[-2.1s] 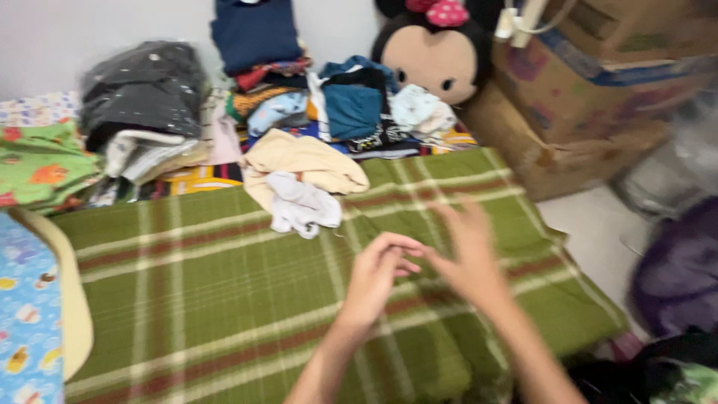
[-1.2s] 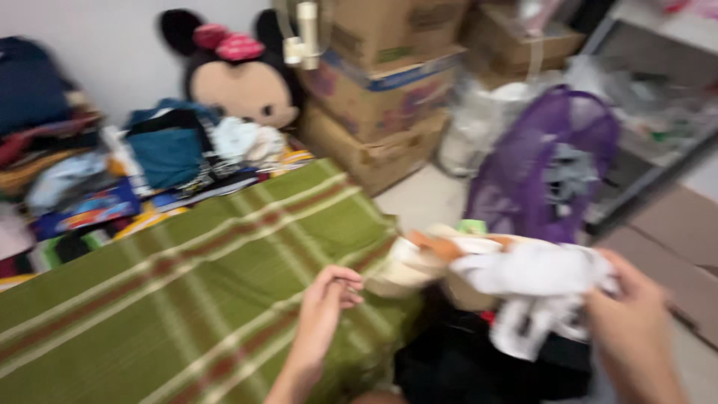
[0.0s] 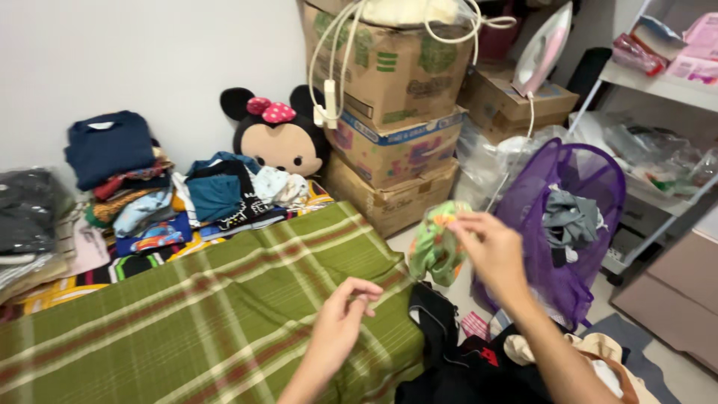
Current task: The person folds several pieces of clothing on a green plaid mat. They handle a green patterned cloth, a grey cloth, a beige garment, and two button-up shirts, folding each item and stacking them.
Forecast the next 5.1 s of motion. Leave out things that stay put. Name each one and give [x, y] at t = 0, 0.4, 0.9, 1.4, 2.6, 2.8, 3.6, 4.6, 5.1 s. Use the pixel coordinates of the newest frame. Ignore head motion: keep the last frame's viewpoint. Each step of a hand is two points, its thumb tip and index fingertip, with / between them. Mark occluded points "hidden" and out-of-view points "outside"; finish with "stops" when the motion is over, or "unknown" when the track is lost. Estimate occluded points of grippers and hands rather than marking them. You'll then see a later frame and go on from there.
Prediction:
green patterned training pants: [438, 241] [296, 327] [108, 367] outside outside outside outside outside outside
left hand: [365, 299]/[375, 293] [224, 319]/[289, 310] [5, 379]/[33, 356] outside [169, 319]/[163, 290] [270, 279]/[265, 257] [299, 255]/[286, 231] [232, 279]/[249, 270] outside
right hand: [458, 231]/[456, 226] [340, 204]/[323, 199] [195, 316]/[200, 319] [245, 314]/[243, 308] [357, 233]/[364, 220] [380, 238]/[388, 242] [338, 213]/[348, 198] [302, 266]/[305, 247] outside/[141, 398]

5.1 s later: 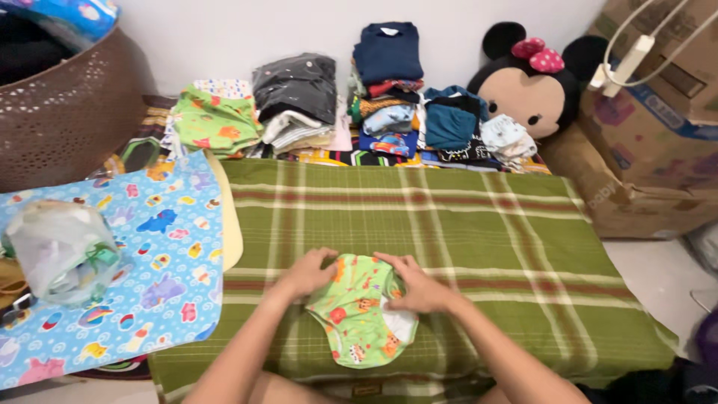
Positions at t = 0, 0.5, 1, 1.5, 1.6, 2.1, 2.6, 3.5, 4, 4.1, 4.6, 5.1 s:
green patterned training pants: [361, 309] [365, 235] [396, 261] [395, 248] [400, 255] [403, 293] [407, 263] [306, 221] [228, 200] [217, 199] [205, 223] [225, 232]
green patterned training pants: [217, 121] [217, 121] [217, 121] [217, 121] [217, 121] [217, 121] [217, 121] [217, 121] [217, 121] [206, 103] [218, 191] [238, 218]
left hand: [335, 267]/[331, 253] [356, 203]/[363, 186] [390, 222]/[396, 195] [359, 234]/[360, 195] [356, 246]/[364, 230] [371, 266]/[376, 241] [383, 231]/[373, 222] [301, 247]/[293, 241] [228, 226]/[220, 222] [217, 225]/[211, 224] [186, 225]/[201, 219] [214, 224]/[200, 224]
right hand: [389, 303]/[378, 257] [403, 211]/[403, 195] [451, 187]/[418, 199] [425, 190]/[424, 206] [416, 198]/[418, 211] [429, 275]/[434, 268] [440, 245]/[445, 245] [323, 226]/[342, 228] [217, 147]/[200, 117] [222, 129]/[208, 113] [245, 211]/[220, 189] [259, 221]/[262, 199]

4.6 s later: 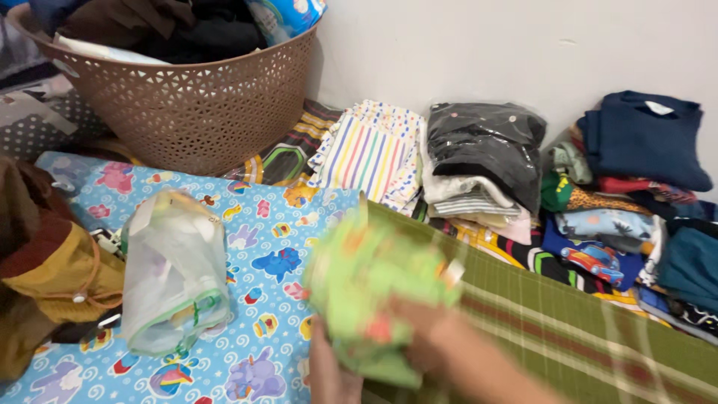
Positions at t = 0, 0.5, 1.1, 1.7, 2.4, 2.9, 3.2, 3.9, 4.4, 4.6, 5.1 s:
green patterned training pants: [376, 365] [399, 399] [387, 192] hidden hidden hidden hidden hidden hidden hidden hidden
green patterned training pants: [379, 286] [382, 316] [387, 127] [391, 165] stops
left hand: [325, 314]/[339, 302] [359, 325]/[335, 307] [367, 144]/[341, 119] [555, 298]/[560, 265] unknown
right hand: [413, 337]/[389, 292] [419, 348]/[428, 312] [414, 160]/[422, 142] outside/[672, 311] unknown

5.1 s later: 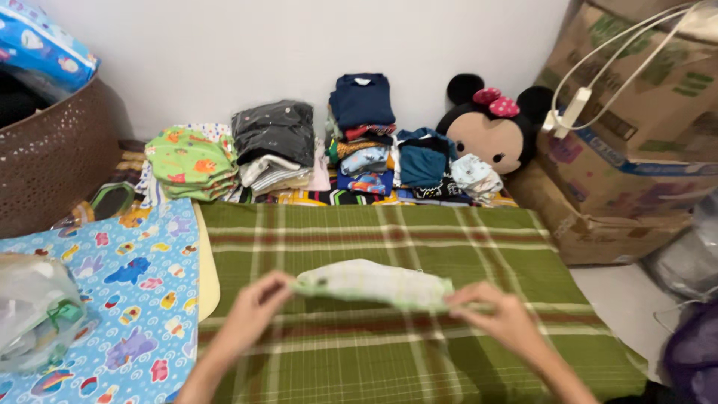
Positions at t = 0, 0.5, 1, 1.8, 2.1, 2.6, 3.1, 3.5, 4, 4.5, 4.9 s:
pale washcloth with green trim: [372, 285] [362, 320] [350, 303] [125, 371] [115, 371] [108, 379] stops
left hand: [290, 291]/[299, 291] [292, 306]/[287, 298] [327, 315]/[325, 309] [105, 364]/[123, 342] [57, 386]/[74, 373] [106, 364]/[145, 339] [463, 335]/[489, 337] outside outside outside outside
right hand: [457, 313]/[451, 304] [416, 306]/[417, 306] [365, 280]/[356, 281] [139, 357]/[155, 333] [132, 360]/[138, 352] [216, 336]/[212, 316] [593, 401]/[560, 362] outside outside outside outside

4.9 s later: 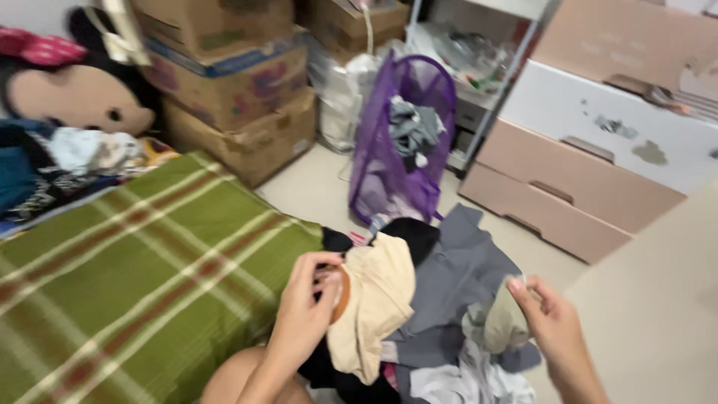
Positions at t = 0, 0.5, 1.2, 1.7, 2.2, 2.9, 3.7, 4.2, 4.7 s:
beige garment with orange collar: [370, 301] [275, 327] stops
grey underwear: [501, 318] [88, 389] outside outside outside outside outside outside outside
left hand: [336, 277]/[338, 261] outside/[50, 350] outside outside outside outside outside outside outside
right hand: [517, 293]/[512, 301] [195, 246]/[188, 179] outside outside outside [94, 220]/[65, 210] outside outside outside

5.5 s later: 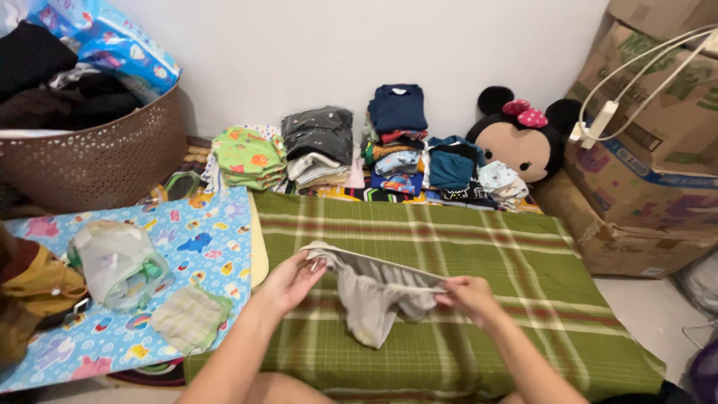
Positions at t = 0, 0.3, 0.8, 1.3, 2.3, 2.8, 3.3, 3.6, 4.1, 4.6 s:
grey underwear: [372, 295] [399, 258] [429, 274] [445, 276] [417, 279] [419, 252] [396, 306] [396, 313] [393, 307] [361, 300]
left hand: [306, 250]/[315, 250] [327, 232]/[335, 231] [365, 237]/[377, 242] [348, 256]/[363, 257] [331, 317]/[309, 284] [361, 232]/[358, 226] [347, 327]/[349, 322] [342, 300]/[343, 300] [399, 304]/[393, 287] [366, 273]/[359, 273]
right hand: [444, 282]/[439, 283] [493, 242]/[485, 243] [521, 227]/[512, 227] [533, 225]/[536, 238] [506, 315]/[517, 278] [501, 238]/[501, 233] [478, 342]/[475, 340] [454, 296]/[452, 294] [433, 284]/[434, 270] [377, 267]/[363, 279]

